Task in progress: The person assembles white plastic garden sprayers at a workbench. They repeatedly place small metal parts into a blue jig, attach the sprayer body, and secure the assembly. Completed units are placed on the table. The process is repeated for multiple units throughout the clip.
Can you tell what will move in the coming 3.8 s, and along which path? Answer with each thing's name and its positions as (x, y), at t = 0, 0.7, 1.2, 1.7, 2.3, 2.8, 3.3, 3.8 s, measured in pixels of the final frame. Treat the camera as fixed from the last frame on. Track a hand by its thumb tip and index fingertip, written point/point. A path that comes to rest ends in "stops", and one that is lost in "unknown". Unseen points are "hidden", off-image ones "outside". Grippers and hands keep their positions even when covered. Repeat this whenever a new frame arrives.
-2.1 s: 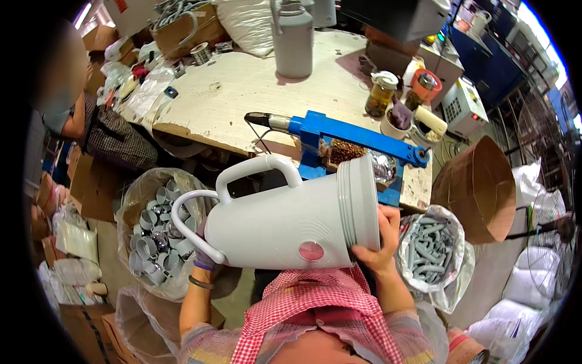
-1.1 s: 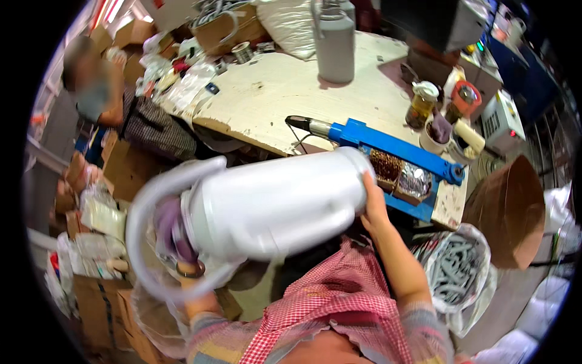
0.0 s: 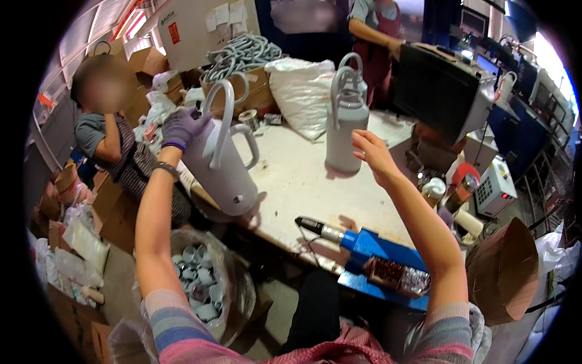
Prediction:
grey plastic jug body with carrying loop: (346, 135) (324, 146) (393, 271) (490, 307) (493, 305) (481, 309) (471, 310) (466, 310)
left hand: (206, 117)/(191, 113) (233, 179)/(219, 164) (309, 294)/(312, 271) (380, 266)/(380, 253) (384, 267)/(383, 263) (448, 267)/(450, 261) (460, 264)/(460, 259) (431, 284)/(431, 275)
right hand: (348, 135)/(346, 134) (382, 89)/(375, 106) (521, 294)/(513, 254) (492, 361)/(491, 352) (484, 350)/(482, 342) (479, 351)/(478, 342) (477, 352)/(476, 343) (474, 353)/(473, 344)

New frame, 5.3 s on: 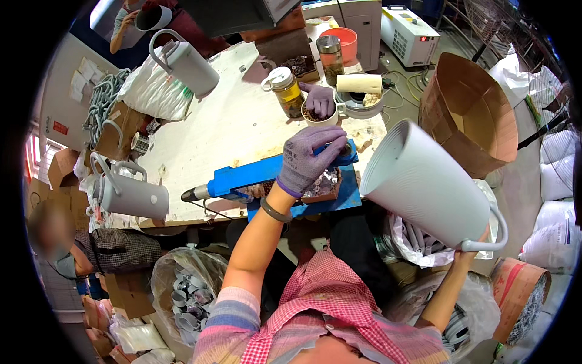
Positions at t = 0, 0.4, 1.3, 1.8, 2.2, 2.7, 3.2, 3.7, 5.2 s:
grey plastic jug body with carrying loop: (427, 185) (388, 154) (309, 168) (312, 162) (302, 162) (306, 157) (305, 162) (300, 165) (289, 165)
grey plastic side handle: hidden hidden hidden hidden (436, 209) (456, 219) (471, 238) (316, 61) (289, 126)
left hand: (344, 146)/(345, 132) (307, 175)/(313, 155) (245, 193)/(247, 191) (238, 185)/(242, 180) (234, 184)/(237, 177) (241, 181)/(241, 174) (255, 182)/(255, 177) (259, 184)/(259, 181) (268, 189)/(267, 185)
right hand: (488, 225)/(482, 213) (472, 147)/(462, 140) (417, 158)/(414, 141) (425, 183)/(425, 189) (422, 214)/(432, 207) (444, 228)/(443, 220) (477, 248)/(476, 229) (340, 90)/(350, 107) (295, 127)/(315, 129)

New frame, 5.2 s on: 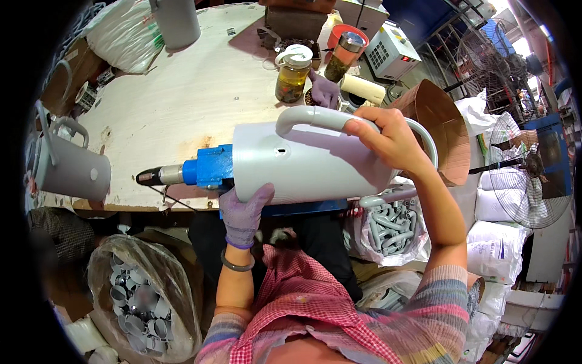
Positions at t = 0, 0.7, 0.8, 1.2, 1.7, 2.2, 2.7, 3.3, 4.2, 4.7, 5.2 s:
grey plastic jug body with carrying loop: (311, 162) (382, 171) (390, 180) (396, 210) (394, 204) (395, 206) (390, 210) (391, 214) (414, 171) (393, 161) (388, 165)
grey plastic side handle: (329, 118) (410, 129) (427, 145) (437, 196) (433, 204) (430, 204) (429, 206) (428, 209) (441, 146) (413, 131) (414, 146)
left hand: (269, 184)/(263, 178) (265, 189)/(259, 175) (271, 177)/(263, 165) (267, 176)/(261, 170) (372, 147)/(368, 128) (370, 151)/(368, 132) (301, 186)/(297, 175) (313, 188)/(311, 180) (358, 160)/(357, 134) (352, 151)/(342, 159) (348, 152)/(341, 159)
right hand: (348, 125)/(352, 130) (399, 129)/(397, 126) (421, 144)/(419, 144) (436, 195)/(432, 198) (430, 205)/(428, 204) (428, 206)/(428, 204) (427, 208)/(426, 206) (425, 211)/(427, 210) (439, 144)/(433, 147) (399, 128)/(407, 132) (392, 132)/(397, 142)

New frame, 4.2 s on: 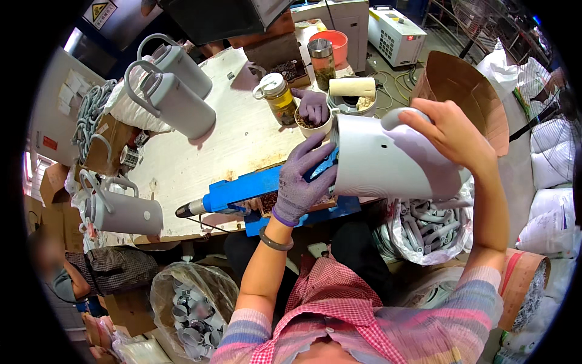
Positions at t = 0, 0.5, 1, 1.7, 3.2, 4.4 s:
grey plastic jug body with carrying loop: (396, 158) (370, 153) (367, 160) (355, 154) (425, 218) (301, 241)
grey plastic side handle: (418, 118) (378, 114) (384, 131) (378, 138) (467, 191) (239, 180)
left hand: (333, 163)/(325, 138) (324, 157)/(326, 165) (325, 158)/(329, 165) (329, 172)/(327, 163) (315, 234)/(322, 213) (231, 256)/(227, 240)
right hand: (408, 118)/(414, 124) (355, 119)/(378, 118) (348, 126)/(370, 133) (354, 138)/(379, 136) (459, 171)/(460, 192) (453, 306)/(447, 293)

